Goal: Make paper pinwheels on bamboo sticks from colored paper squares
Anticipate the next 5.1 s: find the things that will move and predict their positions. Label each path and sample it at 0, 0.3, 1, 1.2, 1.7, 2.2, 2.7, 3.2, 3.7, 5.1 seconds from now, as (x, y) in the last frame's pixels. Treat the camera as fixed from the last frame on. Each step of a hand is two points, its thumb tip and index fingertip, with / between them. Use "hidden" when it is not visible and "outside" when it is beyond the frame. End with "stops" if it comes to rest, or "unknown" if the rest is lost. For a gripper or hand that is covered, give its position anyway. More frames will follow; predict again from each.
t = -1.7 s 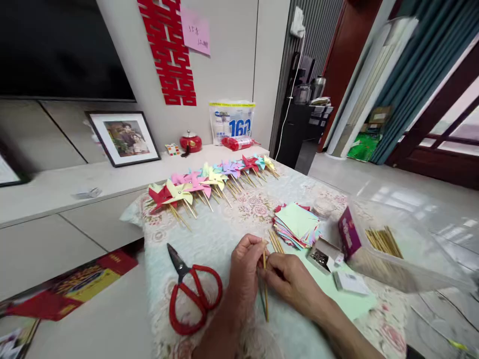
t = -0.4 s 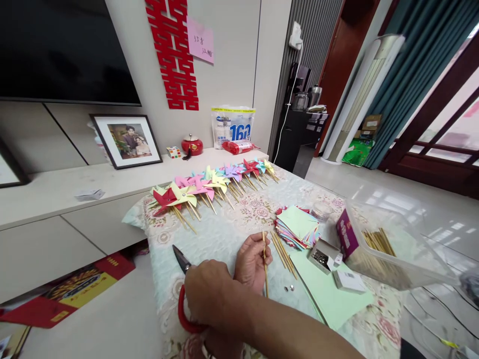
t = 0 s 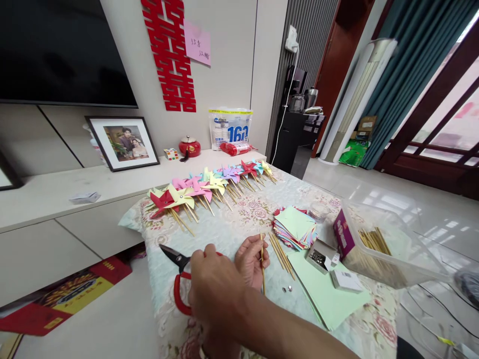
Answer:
red-handled scissors: (187, 271) (280, 263) (308, 280) (307, 280) (295, 299) (290, 298) (290, 299) (292, 303) (294, 305) (274, 345)
right hand: (201, 285)/(198, 270) (276, 283)/(280, 275) (302, 301)/(310, 295) (301, 303)/(309, 295) (289, 320)/(300, 318) (289, 327)/(293, 324) (289, 330)/(293, 327) (291, 335)/(292, 330) (298, 337)/(297, 329) (290, 317)/(293, 335)

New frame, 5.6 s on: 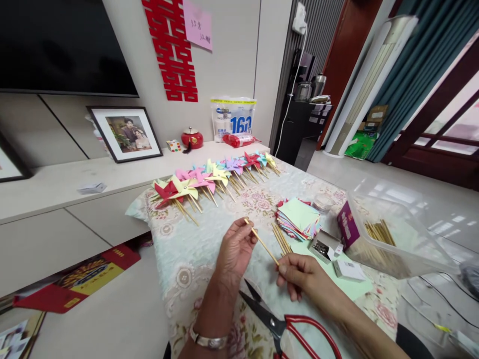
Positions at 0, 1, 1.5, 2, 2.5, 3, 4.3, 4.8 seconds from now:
red-handled scissors: (287, 331) (287, 331) (287, 331) (287, 330) (302, 319) (320, 307) (302, 289) (303, 295)
bamboo stick: (263, 244) (261, 238) (282, 245) (250, 253) (247, 244) (255, 246) hidden hidden
left hand: (256, 225)/(247, 221) (248, 222)/(241, 215) (269, 235)/(275, 229) (267, 244)/(272, 245) (258, 235)/(262, 238) (268, 244)/(267, 248) (269, 263)/(270, 265) (268, 263)/(270, 268)
right hand: (274, 267)/(277, 278) (282, 260)/(283, 270) (297, 252)/(295, 260) (309, 357)/(303, 346) unknown

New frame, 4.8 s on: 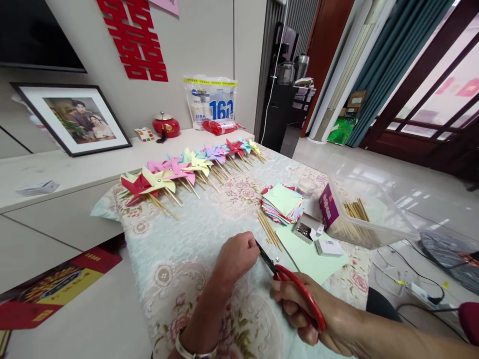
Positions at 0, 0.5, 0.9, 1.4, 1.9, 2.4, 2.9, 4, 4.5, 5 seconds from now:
red-handled scissors: (285, 278) (277, 309) stops
left hand: (253, 250)/(255, 255) (229, 229)/(231, 234) (231, 232)/(233, 235) stops
right hand: (268, 286)/(281, 296) (296, 342)/(288, 331) (291, 276)/(286, 283) (274, 243)/(271, 245) (272, 243)/(266, 245) (255, 249)/(258, 247) (258, 246)/(255, 247) (308, 174)/(309, 171) (300, 182)/(299, 187) (267, 249)/(267, 249)

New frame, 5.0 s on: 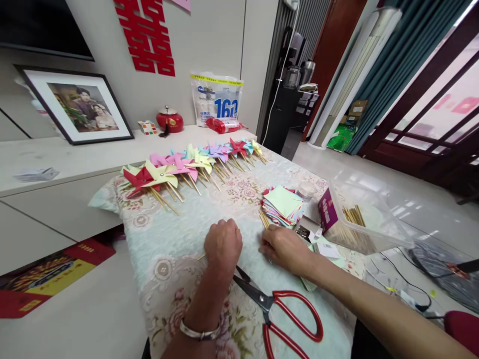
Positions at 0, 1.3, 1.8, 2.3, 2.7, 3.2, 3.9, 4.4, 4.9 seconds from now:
red-handled scissors: (275, 309) (275, 309) (252, 293) (305, 288) (307, 277) (316, 287) stops
light green paper square: (283, 200) (283, 200) (283, 200) (283, 200) (283, 200) (283, 200) (279, 198) (286, 194) (262, 278)
left hand: (233, 229)/(233, 232) (225, 226)/(228, 224) (221, 228)/(225, 223) (222, 228)/(226, 223) (221, 228)/(226, 223) (215, 228)/(223, 224) (238, 230)/(245, 227) (238, 232)/(244, 228) (222, 244)/(234, 236)
right hand: (266, 248)/(266, 249) (291, 204)/(288, 209) (259, 314)/(252, 295) (299, 279)/(299, 277) (305, 269)/(305, 269) (292, 216)/(289, 217) (288, 207)/(285, 204) (293, 198)/(288, 193) (287, 289)/(270, 284)

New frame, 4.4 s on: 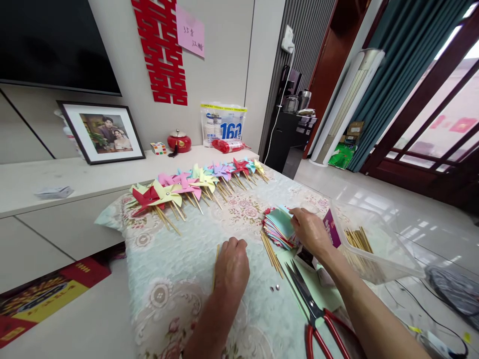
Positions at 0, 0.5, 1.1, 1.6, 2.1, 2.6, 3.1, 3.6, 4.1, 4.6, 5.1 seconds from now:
bamboo stick: (217, 263) (215, 269) (213, 278) stops
light green paper square: (287, 214) (262, 314) outside outside outside outside outside outside outside outside outside
left hand: (238, 254)/(245, 250) (222, 268)/(234, 259) outside outside outside outside outside outside outside outside outside
right hand: (295, 219)/(290, 214) (289, 323)/(270, 316) outside outside outside/(264, 341) (266, 354)/(264, 310) (262, 354)/(257, 347) (262, 357)/(247, 345) outside/(252, 354) outside outside

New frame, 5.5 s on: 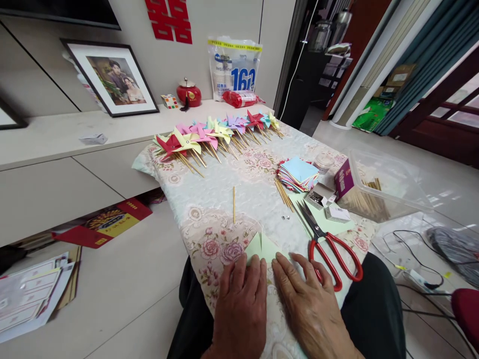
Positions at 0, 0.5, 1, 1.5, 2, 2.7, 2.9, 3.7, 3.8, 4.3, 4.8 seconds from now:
light green paper square: (261, 248) (260, 250) (260, 249) (260, 248) (260, 250) (274, 264) (272, 265) (275, 265) (276, 265) (270, 275) (273, 275)
left hand: (259, 284)/(267, 264) (278, 294)/(268, 265) (269, 293)/(267, 267) (271, 304)/(271, 274) (267, 277)/(266, 261) (269, 276)/(267, 255) (268, 273)/(266, 255) (261, 271)/(267, 270) (259, 271)/(266, 271) (263, 269)/(262, 274) (269, 275)/(270, 279)
right hand: (295, 285)/(273, 264) (291, 284)/(271, 264) (286, 265)/(273, 258) (286, 265)/(280, 272) (284, 281)/(275, 282) (282, 258)/(282, 230) (283, 260)/(279, 237) (274, 270)/(272, 255) (276, 271)/(273, 256) (278, 268)/(275, 272) (278, 265)/(278, 275)

